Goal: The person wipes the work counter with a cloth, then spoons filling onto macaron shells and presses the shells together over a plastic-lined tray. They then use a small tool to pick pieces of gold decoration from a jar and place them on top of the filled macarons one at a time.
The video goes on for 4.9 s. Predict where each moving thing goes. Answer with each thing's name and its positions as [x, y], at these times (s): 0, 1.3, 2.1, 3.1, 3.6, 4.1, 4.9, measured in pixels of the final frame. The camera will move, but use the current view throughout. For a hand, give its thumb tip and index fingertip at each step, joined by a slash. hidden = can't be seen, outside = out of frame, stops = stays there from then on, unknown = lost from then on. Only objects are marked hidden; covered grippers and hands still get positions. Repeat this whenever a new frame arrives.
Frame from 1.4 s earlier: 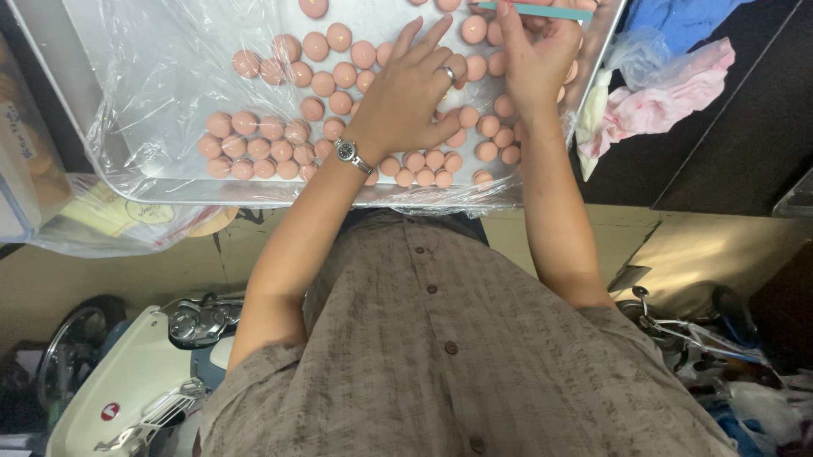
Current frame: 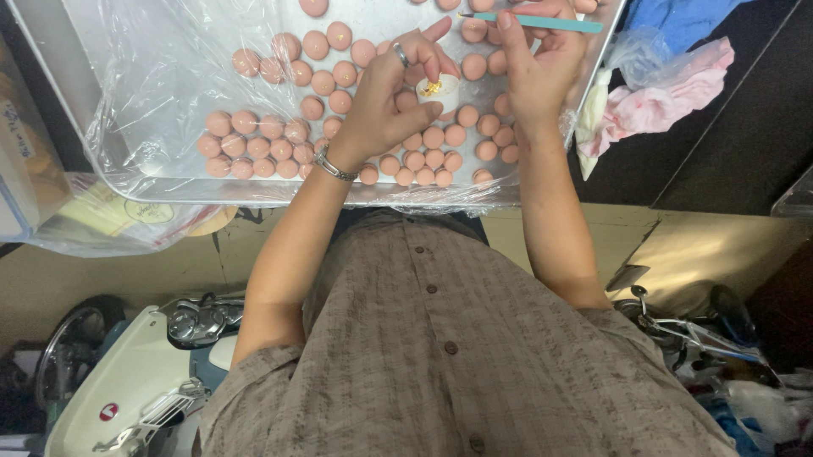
teal tweezers: [533, 22] [531, 14] [542, 17] [578, 85] [634, 214] [652, 248] [645, 259]
small white jar of gold leaf: [438, 93] [437, 96] [435, 99] [428, 123] [470, 194] [476, 181] [468, 176]
left hand: [438, 104]/[428, 83] [437, 108]/[427, 91] [436, 113]/[423, 92] [436, 150]/[409, 127] [462, 221]/[440, 194] [464, 191]/[515, 195] [460, 195]/[507, 206]
right hand: [504, 15]/[516, 12] [493, 5]/outside [515, 10]/[517, 7] [575, 82]/[561, 76] [605, 218]/[619, 191] [617, 245]/[635, 221] [612, 253]/[630, 231]

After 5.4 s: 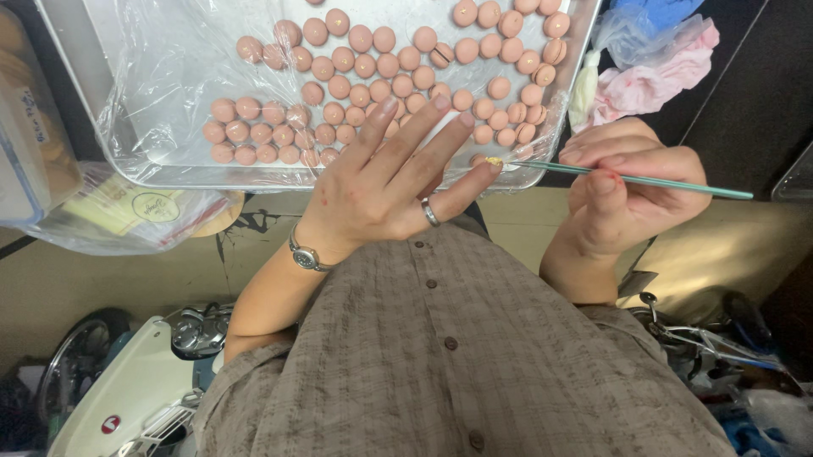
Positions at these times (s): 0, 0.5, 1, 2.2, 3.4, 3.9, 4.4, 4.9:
teal tweezers: [633, 179] [586, 116] [575, 114] [593, 92] [548, 52] [541, 54] [532, 72] [505, 76]
small white jar of gold leaf: [447, 129] [453, 135] [458, 138] [472, 159] [444, 116] [401, 22] hidden hidden
left hand: [429, 153]/[484, 159] [448, 184]/[492, 173] [452, 186]/[496, 173] [468, 184]/[493, 131] [445, 137]/[463, 101] [407, 37]/outside unknown
right hand: [600, 173]/[616, 158] [592, 118]/[577, 120] [568, 113]/[561, 117] [589, 90]/[587, 88] [525, 48]/[534, 45] [519, 51]/[525, 46] [500, 72]/[509, 63] [489, 74]/[497, 61]

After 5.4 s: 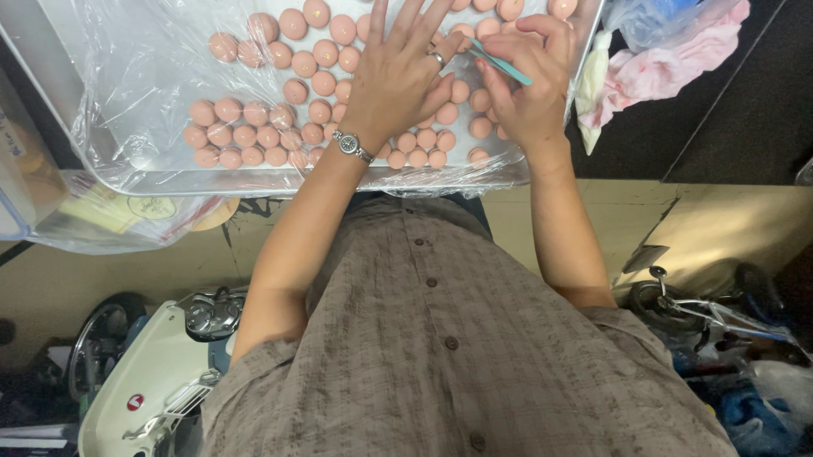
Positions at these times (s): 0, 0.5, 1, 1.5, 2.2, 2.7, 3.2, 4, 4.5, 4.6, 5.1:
teal tweezers: [500, 62] [500, 64] [504, 63] [536, 63] [512, 79] [550, 66] [544, 44] [550, 48] [560, 52] [560, 52] [576, 66]
left hand: [440, 80]/[452, 41] [445, 79]/[454, 41] [443, 81]/[453, 43] [444, 88]/[448, 46] [434, 85]/[437, 36] [436, 88]/[440, 42] [454, 87]/[460, 39] [464, 86]/[481, 32] [463, 85]/[479, 34] [466, 84]/[482, 31] [458, 89]/[485, 43]
right hand: [482, 63]/[489, 47] [480, 63]/[489, 49] [484, 62]/[492, 47] [507, 63]/[517, 51] [488, 75]/[498, 63] [527, 58]/[534, 53] [526, 38]/[531, 36] [530, 43]/[537, 40] [539, 46]/[545, 44] [538, 45]/[545, 42] [561, 59]/[563, 57]

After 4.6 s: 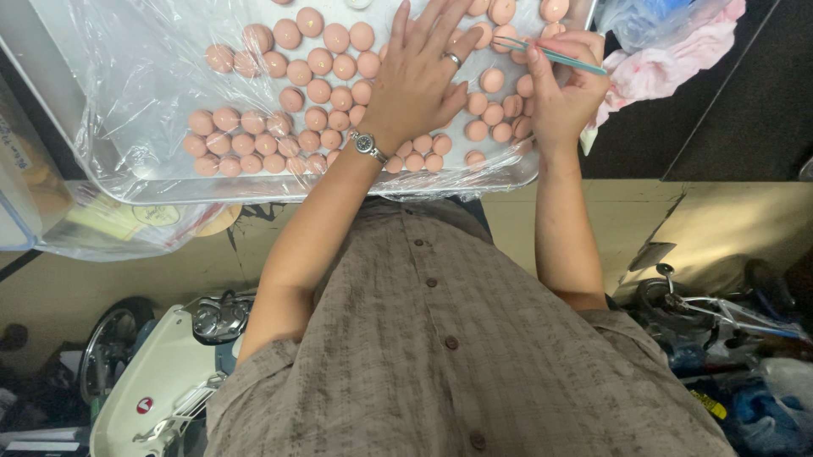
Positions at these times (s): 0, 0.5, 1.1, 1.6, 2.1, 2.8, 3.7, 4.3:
teal tweezers: [554, 55] [569, 70] [565, 72] [549, 42] [537, 40] [536, 52] [571, 57] [615, 124]
left hand: [462, 87]/[476, 35] [453, 93]/[478, 48] [454, 96]/[482, 49] [449, 84]/[461, 45] [448, 87]/[458, 49] [449, 85]/[464, 41] [452, 84]/[467, 33] [460, 157]/[467, 68]
right hand: [533, 49]/[539, 45] [553, 63]/[556, 61] [543, 58]/[547, 57] [532, 36]/[536, 35] [517, 35]/[521, 34] [514, 50]/[525, 41] [558, 49]/[563, 46] [591, 120]/[608, 106]

